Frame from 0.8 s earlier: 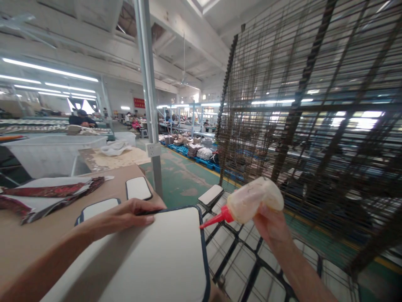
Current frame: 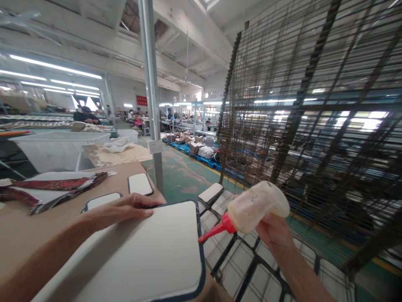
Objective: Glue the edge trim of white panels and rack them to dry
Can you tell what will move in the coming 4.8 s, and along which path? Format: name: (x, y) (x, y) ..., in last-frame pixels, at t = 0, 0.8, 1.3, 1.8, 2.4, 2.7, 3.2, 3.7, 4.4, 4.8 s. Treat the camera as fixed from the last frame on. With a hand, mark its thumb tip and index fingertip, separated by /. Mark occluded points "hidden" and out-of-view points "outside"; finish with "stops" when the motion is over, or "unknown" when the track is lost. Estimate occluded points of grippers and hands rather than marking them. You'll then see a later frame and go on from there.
glue squeeze bottle with red nozzle: (254, 208) (256, 216) (255, 215) (255, 213) (249, 206) (243, 204) (232, 206) (225, 210) (224, 216) (223, 222)
white panel with dark edge trim: (131, 258) (124, 263) (125, 257) (138, 247) (155, 242) (159, 240) (155, 246) (150, 251) (151, 252) (153, 248)
left hand: (157, 212)/(168, 209) (149, 214)/(164, 209) (148, 212)/(158, 206) (150, 209)/(159, 203) (157, 211)/(163, 204) (158, 209)/(161, 203) (157, 211)/(157, 205) (156, 209)/(157, 203) (160, 199)/(163, 196) (158, 196)/(161, 193)
right hand: (261, 210)/(253, 185) (264, 218)/(254, 188) (264, 218)/(254, 189) (261, 216)/(263, 197) (254, 208)/(260, 196) (248, 205)/(252, 194) (237, 205)/(240, 194) (231, 208)/(233, 198) (230, 214)/(230, 202) (228, 221)/(230, 201)

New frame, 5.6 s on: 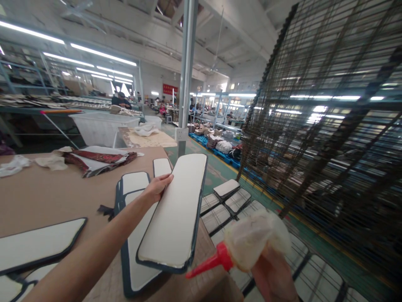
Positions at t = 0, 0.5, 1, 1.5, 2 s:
glue squeeze bottle with red nozzle: (252, 240) (254, 194) (235, 243) (232, 225) (212, 230)
white panel with dark edge trim: (177, 211) (193, 221) (191, 213) (188, 217) (182, 214)
left hand: (177, 177)/(177, 175) (193, 191)/(189, 183) (191, 194)/(190, 181) (188, 201)/(190, 186) (183, 198)/(186, 185)
right hand: (263, 236)/(257, 221) (258, 196)/(264, 189) (246, 247)/(246, 220) (240, 227)/(241, 213) (216, 225)/(222, 209)

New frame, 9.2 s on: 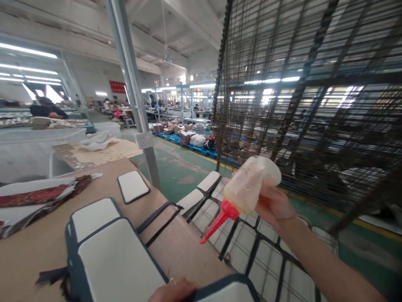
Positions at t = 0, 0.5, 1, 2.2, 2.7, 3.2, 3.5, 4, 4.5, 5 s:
glue squeeze bottle with red nozzle: (249, 185) (281, 198) (278, 204) (257, 197) (254, 191) (252, 194) (257, 198) (263, 210) (257, 207) (254, 201)
white panel with dark edge trim: hidden outside outside hidden hidden hidden outside outside outside (106, 295)
right hand: (260, 183)/(248, 171) (296, 197)/(268, 171) (289, 203)/(260, 179) (268, 198)/(253, 169) (264, 197)/(252, 169) (260, 195)/(251, 175) (267, 199)/(250, 174) (271, 210)/(253, 179) (263, 205)/(250, 176) (261, 205)/(254, 179)

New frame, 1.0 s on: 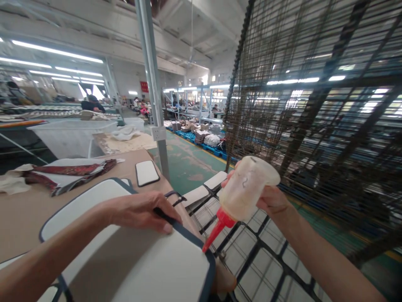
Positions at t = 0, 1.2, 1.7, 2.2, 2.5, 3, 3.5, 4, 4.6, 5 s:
glue squeeze bottle with red nozzle: (246, 190) (235, 185) (233, 179) (231, 183) (234, 185) (237, 197) (233, 193) (233, 190) (228, 185) (216, 176)
white panel with dark edge trim: (132, 262) hidden hidden hidden (109, 246) (110, 243) (109, 244) (111, 235) (130, 226) (138, 225)
right hand: (253, 188)/(237, 168) (240, 185)/(238, 163) (237, 184)/(236, 162) (236, 183)/(235, 167) (240, 186)/(234, 166) (240, 195)/(236, 171) (235, 191)/(234, 168) (236, 191)/(239, 172) (231, 187)/(237, 171) (221, 176)/(226, 166)

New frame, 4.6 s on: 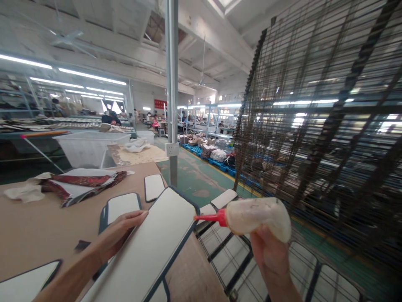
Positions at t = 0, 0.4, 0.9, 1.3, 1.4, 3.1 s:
glue squeeze bottle with red nozzle: (254, 216) (241, 204) (226, 201) (219, 204) (218, 204) (223, 236)
white panel with dark edge trim: (144, 256) (150, 255) (146, 265) (145, 267) (144, 266) (130, 279)
left hand: (154, 215)/(155, 219) (152, 220)/(156, 220) (143, 233)/(150, 232) (137, 234)/(141, 231) (137, 233)/(139, 231) (141, 210)/(147, 208)
right hand: (260, 220)/(263, 200) (247, 205)/(250, 194) (230, 201)/(235, 190) (224, 203)/(226, 197) (224, 204)/(226, 199) (230, 235)/(227, 221)

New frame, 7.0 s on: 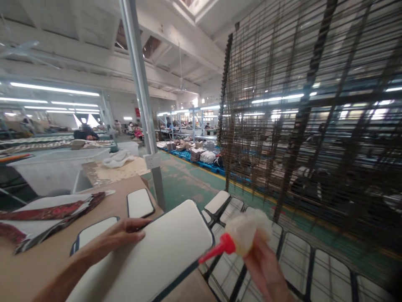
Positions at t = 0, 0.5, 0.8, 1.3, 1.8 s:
glue squeeze bottle with red nozzle: (246, 232) (237, 205) (240, 208) (244, 216) (248, 226)
white panel with dark edge trim: (141, 264) (122, 296) outside outside outside
left hand: (147, 233)/(156, 224) (127, 252)/(138, 240) (120, 257)/(137, 239) (116, 265)/(135, 256) (112, 264)/(135, 250)
right hand: (253, 232)/(246, 223) (244, 206)/(241, 192) (244, 210)/(242, 193) (247, 222)/(243, 196) (254, 230)/(242, 200)

